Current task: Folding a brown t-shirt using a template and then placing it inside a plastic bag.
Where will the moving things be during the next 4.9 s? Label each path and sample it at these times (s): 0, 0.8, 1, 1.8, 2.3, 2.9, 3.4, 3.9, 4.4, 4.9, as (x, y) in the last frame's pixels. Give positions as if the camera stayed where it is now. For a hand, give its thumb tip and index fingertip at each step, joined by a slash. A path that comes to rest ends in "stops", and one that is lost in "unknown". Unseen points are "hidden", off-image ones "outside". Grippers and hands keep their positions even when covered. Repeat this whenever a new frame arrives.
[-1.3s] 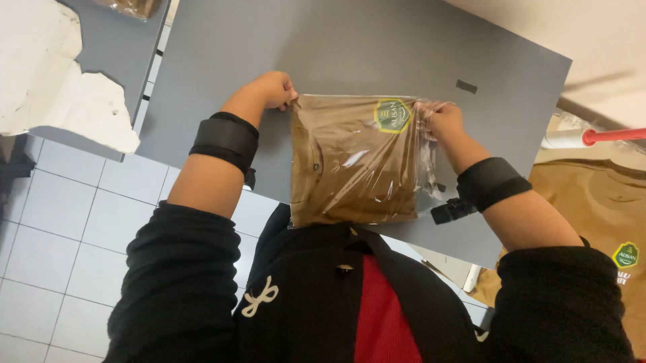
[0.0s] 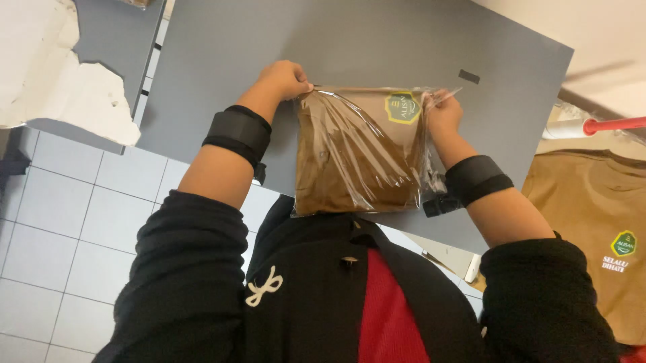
folded brown t-shirt in clear plastic bag: (360, 150) (346, 156) (345, 155) (328, 152) (336, 141) (412, 95) (433, 57) (368, 149) (358, 144) (367, 142)
left hand: (310, 89)/(300, 85) (318, 94)/(315, 89) (322, 97)/(318, 93) (381, 83)/(368, 77) (369, 44)/(355, 57) outside/(289, 13) outside (296, 209)/(299, 210) (297, 196)/(316, 202) (302, 202)/(315, 200)
right hand: (428, 95)/(435, 101) (414, 116)/(406, 117) (412, 126)/(414, 125) (393, 212)/(388, 220) (394, 174)/(397, 155) (572, 60)/(570, 48) (607, 20)/(594, 16) (429, 220)/(423, 217) (402, 221)/(403, 218) (415, 222)/(414, 213)

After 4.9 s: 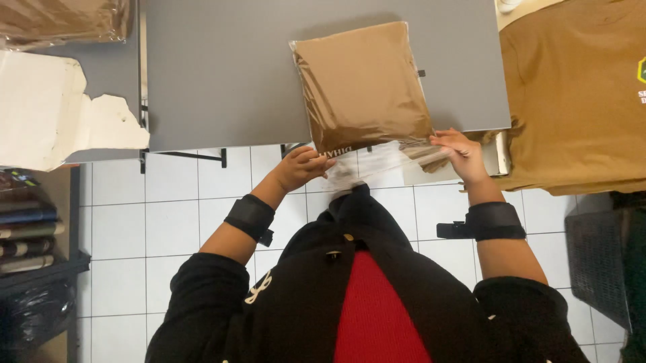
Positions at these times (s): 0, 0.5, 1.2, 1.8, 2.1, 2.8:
folded brown t-shirt in clear plastic bag: (361, 91) (354, 92) (347, 91) (353, 90) (354, 88) (345, 85)
left hand: (324, 171)/(335, 161) (315, 161)/(318, 157) (301, 148)/(300, 147) (311, 147)/(312, 131) (310, 142)/(307, 122) (300, 117)/(299, 101)
right hand: (438, 149)/(434, 140) (433, 134)/(429, 135) (413, 123)/(420, 133) (403, 142)/(395, 122) (368, 158)/(373, 123) (352, 125)/(342, 107)

